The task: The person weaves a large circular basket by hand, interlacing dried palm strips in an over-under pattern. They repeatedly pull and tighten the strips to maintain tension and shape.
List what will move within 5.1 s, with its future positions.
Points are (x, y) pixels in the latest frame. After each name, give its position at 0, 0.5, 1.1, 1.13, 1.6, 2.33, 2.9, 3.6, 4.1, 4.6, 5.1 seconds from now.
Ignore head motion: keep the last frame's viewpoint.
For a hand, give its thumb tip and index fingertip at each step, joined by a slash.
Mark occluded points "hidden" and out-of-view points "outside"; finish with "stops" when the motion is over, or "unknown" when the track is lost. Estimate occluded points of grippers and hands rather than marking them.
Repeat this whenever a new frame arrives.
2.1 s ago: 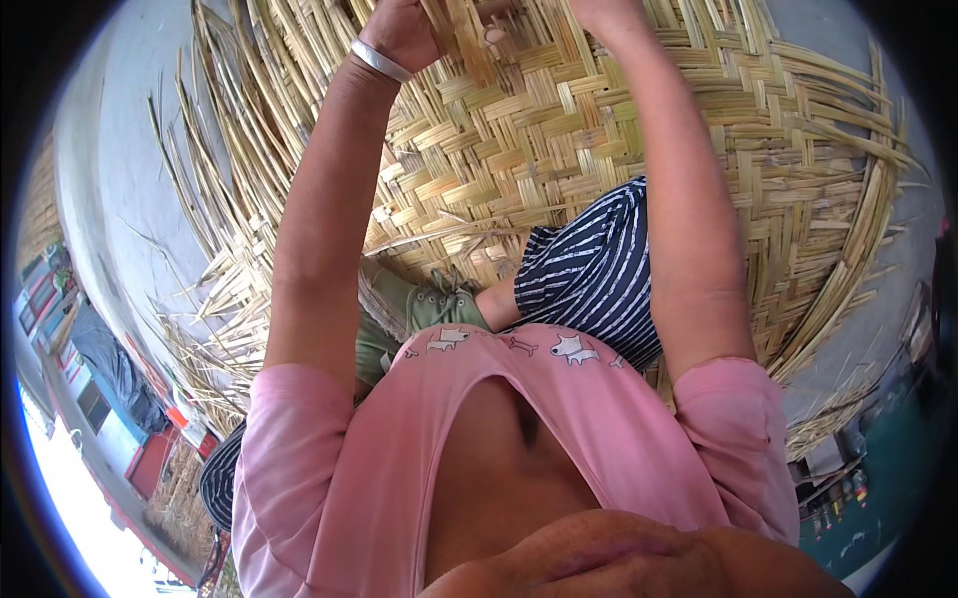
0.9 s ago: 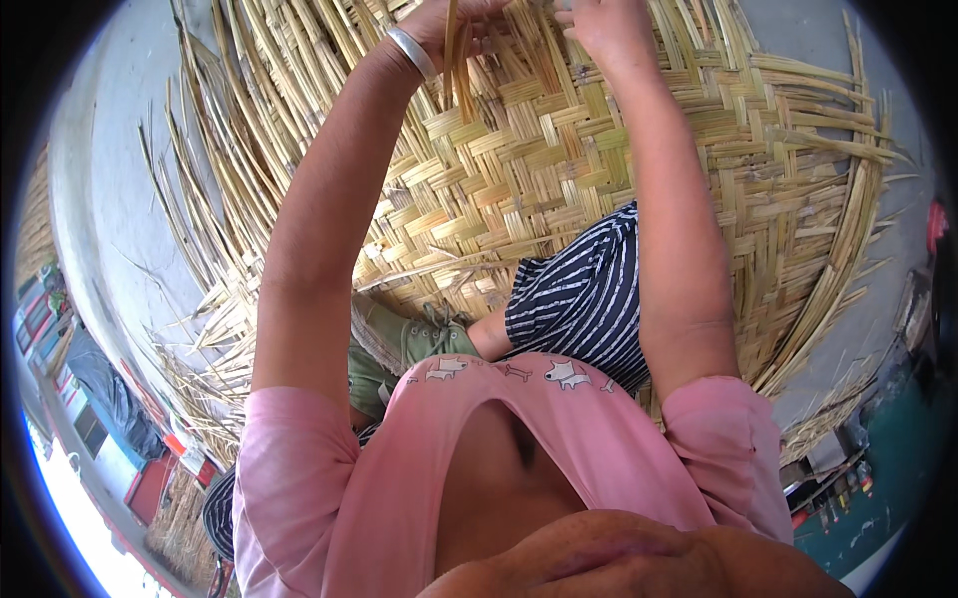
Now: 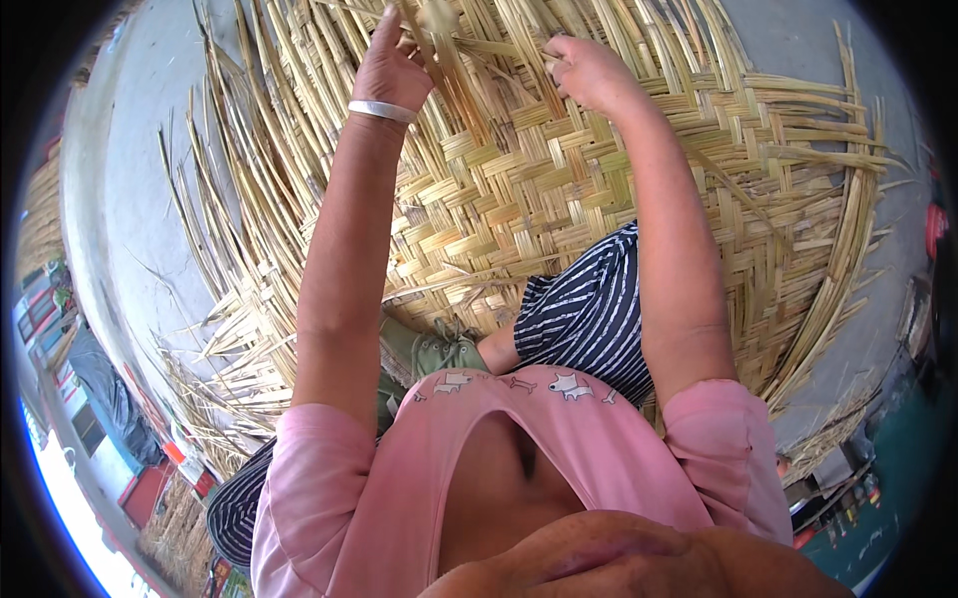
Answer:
long split palm strip: (501, 49) (459, 71) (498, 77) (496, 78) (508, 79) (502, 88) (494, 110) (567, 101) (582, 99) stops
flat greenish palm strip: hidden hidden hidden hidden hidden hidden hidden hidden (564, 27) (570, 34) (564, 61)
left hand: (405, 17)/(421, 15) (333, 85)/(331, 67) (419, 103)/(419, 89) (419, 105)/(423, 92) (430, 112)/(418, 122) (443, 106)/(427, 118) (464, 132)/(456, 115) (597, 88)/(582, 73) (579, 67)/(562, 70) (575, 68)/(562, 74) (573, 67)/(563, 63)
right hand: (548, 66)/(543, 49) (586, 73)/(567, 60) (579, 62)/(570, 57) (575, 66)/(562, 58) (569, 66)/(561, 58) (564, 67)/(564, 69) (592, 81)/(592, 82) (649, 42)/(657, 50) (666, 18)/(665, 16) outside (637, 14)/(632, 13)

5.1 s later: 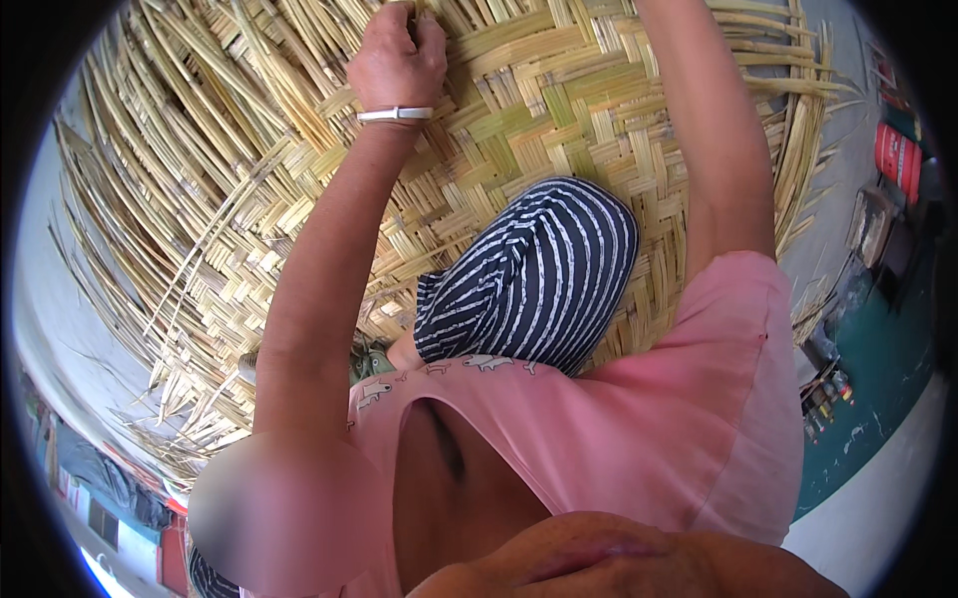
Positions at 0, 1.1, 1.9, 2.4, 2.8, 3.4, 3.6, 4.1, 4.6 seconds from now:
flat greenish palm strip: (415, 12) outside outside outside outside outside hidden hidden hidden
left hand: (426, 17)/(413, 15) (419, 37)/(415, 21) (415, 39)/(407, 38) (409, 31)/(400, 33) (443, 26)/(445, 12) outside outside outside outside

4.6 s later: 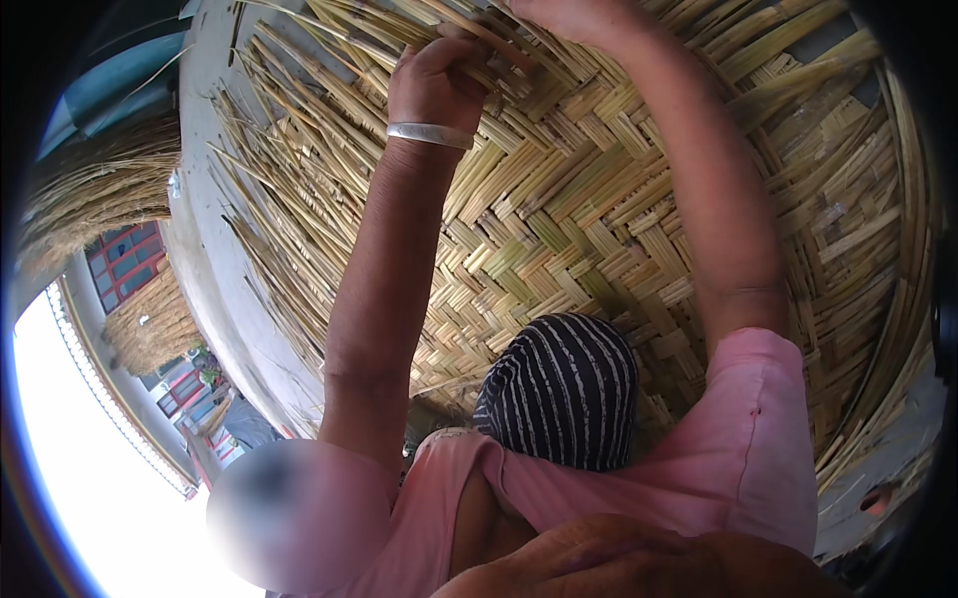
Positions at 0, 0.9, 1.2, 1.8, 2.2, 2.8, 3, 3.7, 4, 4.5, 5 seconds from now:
left hand: (461, 44)/(470, 25) (463, 25)/(498, 12) (468, 37)/(479, 31) (493, 42)/(490, 33) (511, 60)/(510, 43) (518, 80)/(509, 55) (516, 80)/(510, 54) (513, 71)/(499, 49) (502, 67)/(509, 52) (423, 108)/(426, 106) (453, 110)/(455, 104)

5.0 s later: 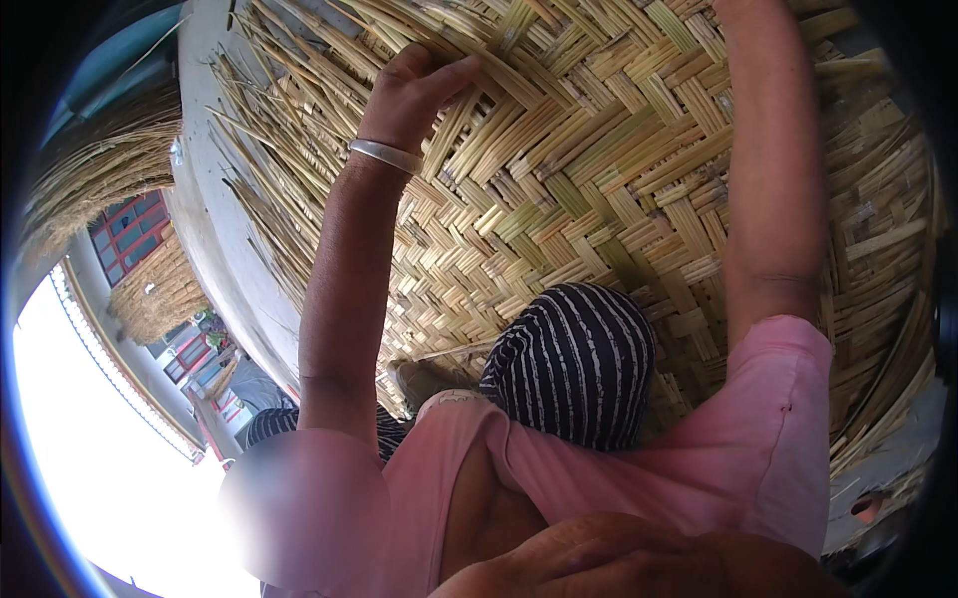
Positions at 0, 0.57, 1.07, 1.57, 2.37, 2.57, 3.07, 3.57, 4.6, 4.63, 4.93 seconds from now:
left hand: (466, 63)/(468, 58) (479, 72)/(476, 67) (515, 50)/(477, 57) (500, 57)/(421, 47) (575, 92)/(552, 50) (569, 95)/(558, 55) (551, 65)/(553, 43) outside outside outside outside

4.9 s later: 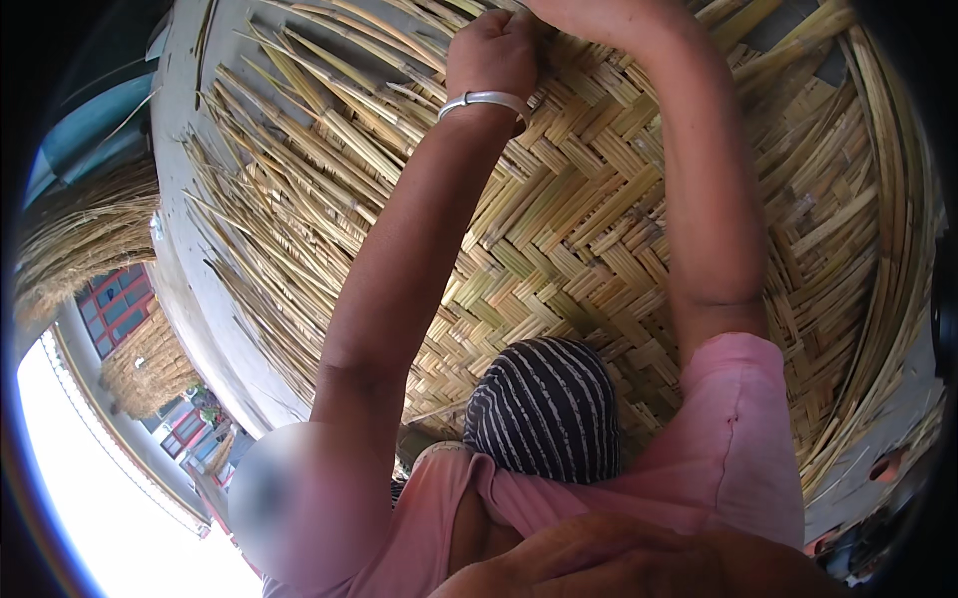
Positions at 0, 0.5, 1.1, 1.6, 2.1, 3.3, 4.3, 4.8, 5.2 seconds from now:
left hand: (532, 21)/(540, 30) (535, 46)/(532, 32) (570, 161)/(553, 106) (443, 55)/(420, 54) (440, 62)/(446, 76) (527, 181)/(501, 135) (332, 340)/(342, 331) (325, 365)/(331, 349) (317, 359)/(320, 345)
right hand: outside/(556, 8) outside/(556, 1) outside outside outside outside (380, 293)/(365, 277) (381, 300)/(367, 283) (380, 301)/(375, 286)

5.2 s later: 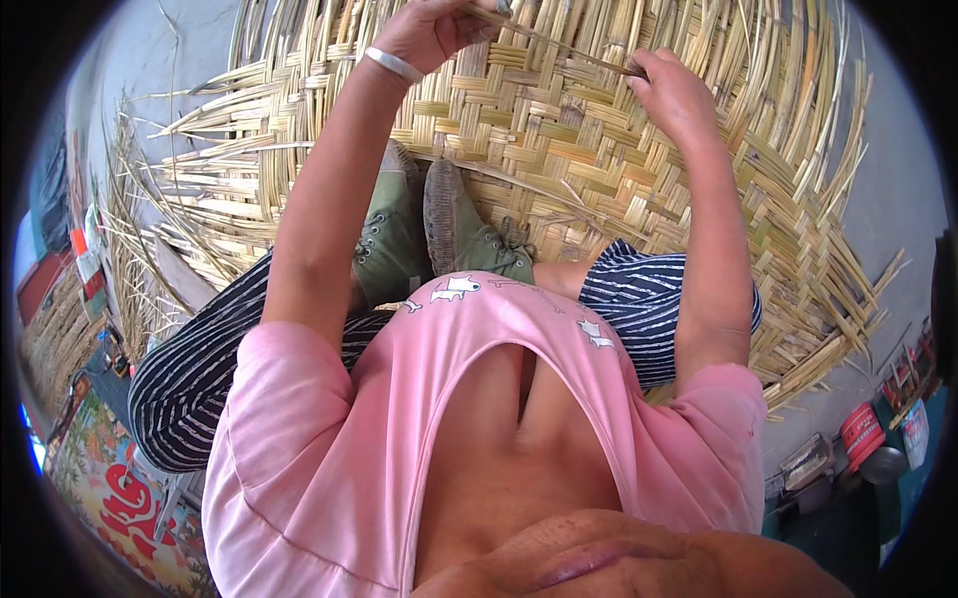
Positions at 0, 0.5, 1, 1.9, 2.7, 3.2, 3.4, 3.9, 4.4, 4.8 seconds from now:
long thin palm strip: (554, 43) (643, 33) (649, 38) (662, 42) (659, 55) (659, 48) (663, 46) (657, 35) (628, 52) (625, 52)
bunch of dried palm strips: hidden (478, 22) (472, 26) (473, 17) (503, 10) (524, 3) outside outside outside outside
left hand: outside outside outside outside outside outside/(605, 1) outside outside/(625, 4) outside outside
right hand: (632, 78)/(634, 65) (642, 62)/(652, 67) (644, 65)/(656, 68) (653, 64)/(661, 75) (657, 68)/(665, 76) (653, 65)/(661, 75) (651, 62)/(659, 75) (646, 63)/(655, 74) (627, 68)/(630, 51) (626, 69)/(628, 56)

